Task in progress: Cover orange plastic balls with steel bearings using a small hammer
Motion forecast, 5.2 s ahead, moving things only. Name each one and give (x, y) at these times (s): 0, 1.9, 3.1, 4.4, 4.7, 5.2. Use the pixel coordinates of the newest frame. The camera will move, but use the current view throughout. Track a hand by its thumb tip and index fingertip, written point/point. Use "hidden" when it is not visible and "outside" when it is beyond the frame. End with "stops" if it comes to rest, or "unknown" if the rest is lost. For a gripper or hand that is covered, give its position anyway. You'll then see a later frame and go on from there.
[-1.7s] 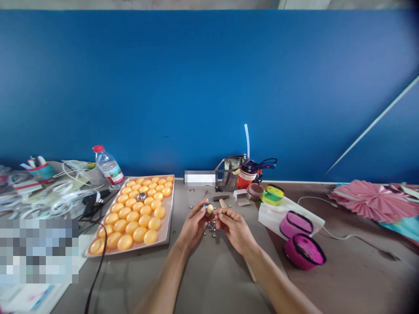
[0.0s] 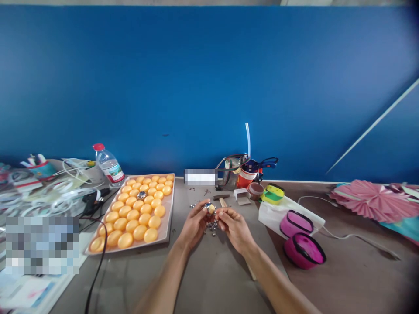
orange ball partly covered with steel studs: (210, 209) (206, 206) (200, 203) (194, 202) stops
small hammer with wooden handle: (236, 232) (236, 232) (233, 228) (223, 234) (237, 232) (242, 233)
left hand: (208, 209)/(210, 201) (202, 205)/(204, 198) (197, 202)/(198, 197) (191, 200)/(192, 196) stops

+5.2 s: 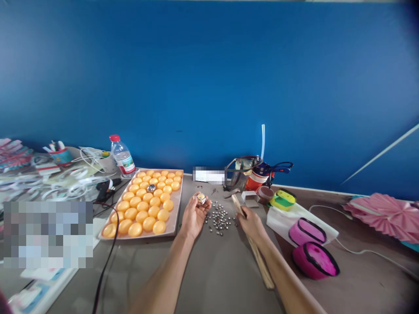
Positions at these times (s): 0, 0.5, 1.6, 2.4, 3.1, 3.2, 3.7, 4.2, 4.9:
orange ball partly covered with steel studs: (201, 199) (202, 199) (206, 201) (211, 204) (217, 208) (218, 209) (219, 212) (220, 214) (223, 214)
left hand: (197, 196)/(200, 194) (199, 197)/(201, 196) (205, 199)/(205, 202) (209, 202)/(209, 202) (217, 208)/(216, 205) (219, 210)/(217, 207) (221, 212)/(219, 209) stops
right hand: (238, 213)/(237, 216) (234, 216)/(231, 208) (225, 225)/(220, 226) (227, 214)/(223, 212) (225, 215)/(226, 217) (225, 215)/(225, 218) (224, 216)/(224, 220) (224, 218)/(226, 222) (228, 212)/(231, 217)

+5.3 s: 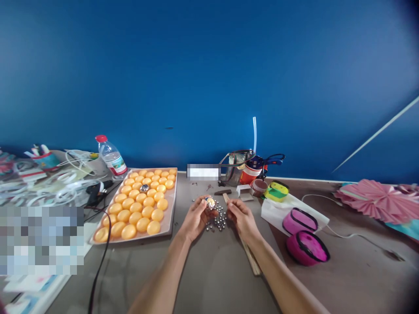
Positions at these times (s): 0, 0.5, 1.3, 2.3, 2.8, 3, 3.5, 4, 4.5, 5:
orange ball partly covered with steel studs: (210, 202) (208, 201) (201, 196) (197, 196) (196, 196) (197, 195) (196, 197) (199, 199) (202, 201) (205, 202)
small hammer with wooden handle: (238, 228) (238, 228) (240, 225) (229, 229) (229, 233) (235, 225) (239, 225) (237, 228) stops
left hand: (206, 201)/(209, 198) (205, 201)/(208, 192) (198, 197)/(198, 192) (196, 196)/(195, 191) (195, 195)/(193, 190) (194, 195)/(194, 190) (196, 196)/(196, 189) (204, 200)/(200, 192) (208, 202)/(204, 194) (210, 205)/(206, 195)
right hand: (228, 204)/(228, 206) (225, 210)/(221, 210) (235, 211)/(231, 204) (217, 219)/(213, 207) (216, 220)/(211, 212) (225, 210)/(222, 202) (233, 212)/(230, 202) (229, 213)/(226, 204) (219, 220)/(216, 220) (222, 216)/(219, 218)

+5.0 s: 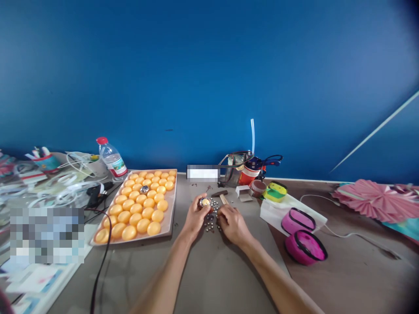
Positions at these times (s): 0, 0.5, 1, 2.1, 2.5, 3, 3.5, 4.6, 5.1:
orange ball partly covered with steel studs: (205, 203) (210, 205) (211, 205) (214, 207) (214, 207) (214, 207) hidden (205, 201) (202, 199)
left hand: (210, 205)/(206, 196) (212, 207)/(212, 196) (210, 206)/(212, 194) (213, 208)/(214, 202) stops
right hand: (222, 216)/(218, 219) (222, 210)/(224, 212) (222, 209)/(223, 211) (220, 212)/(219, 215) (220, 212)/(219, 215) (221, 211)/(220, 215) (223, 210)/(222, 213) (232, 213)/(230, 208) (230, 206)/(225, 206)

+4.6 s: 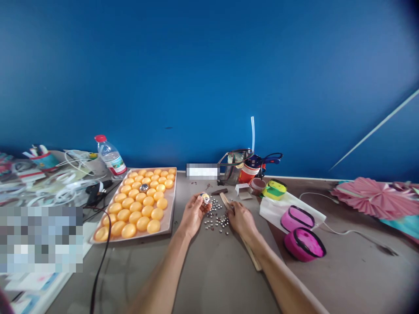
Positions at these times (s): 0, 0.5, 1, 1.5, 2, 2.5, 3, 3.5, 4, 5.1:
orange ball partly covered with steel studs: (205, 199) (202, 197) (199, 196) (198, 197) (196, 196) (196, 197) (196, 198) (198, 198) (203, 196) (214, 203)
left hand: (202, 197)/(204, 195) (198, 195)/(200, 194) (195, 193)/(196, 195) (194, 193)/(195, 196) (192, 193)/(194, 188) (200, 196)/(196, 190) (201, 196)/(197, 191) (202, 198)/(199, 190) (200, 198)/(199, 188) (211, 205)/(214, 197)
right hand: (232, 211)/(229, 205) (229, 204)/(224, 204) (228, 210)/(223, 210) (224, 212)/(218, 211) (228, 207)/(224, 203) (230, 210)/(226, 205) (225, 214)/(219, 206) (218, 218)/(216, 220) (214, 223)/(214, 219) (222, 207)/(221, 208)

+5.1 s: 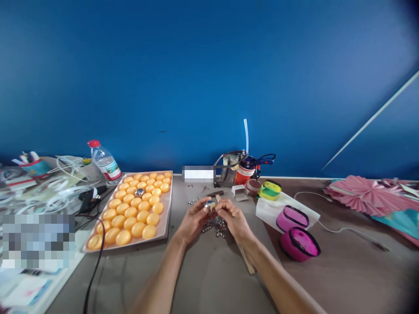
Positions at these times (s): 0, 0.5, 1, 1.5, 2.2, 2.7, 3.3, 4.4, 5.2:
orange ball partly covered with steel studs: (210, 206) (211, 207) (211, 207) (213, 208) (202, 203) (199, 201) (198, 201) (193, 201) (193, 201)
small hammer with wooden handle: (232, 229) (232, 229) (232, 229) (232, 229) (232, 229) (234, 227) (232, 226) (224, 233) (233, 229)
left hand: (207, 209)/(210, 199) (210, 211)/(212, 201) (211, 212)/(212, 202) (213, 213)/(214, 204) (202, 202)/(203, 197) (194, 199)/(199, 194) (195, 198)/(196, 196) (191, 198)/(191, 195) (198, 200)/(194, 195)
right hand: (218, 210)/(217, 211) (218, 210)/(216, 211) (217, 210)/(217, 211) (216, 210)/(220, 211) (224, 215)/(224, 208) (228, 212)/(224, 207) (221, 209)/(217, 205) (210, 221)/(205, 216) (227, 215)/(224, 208)

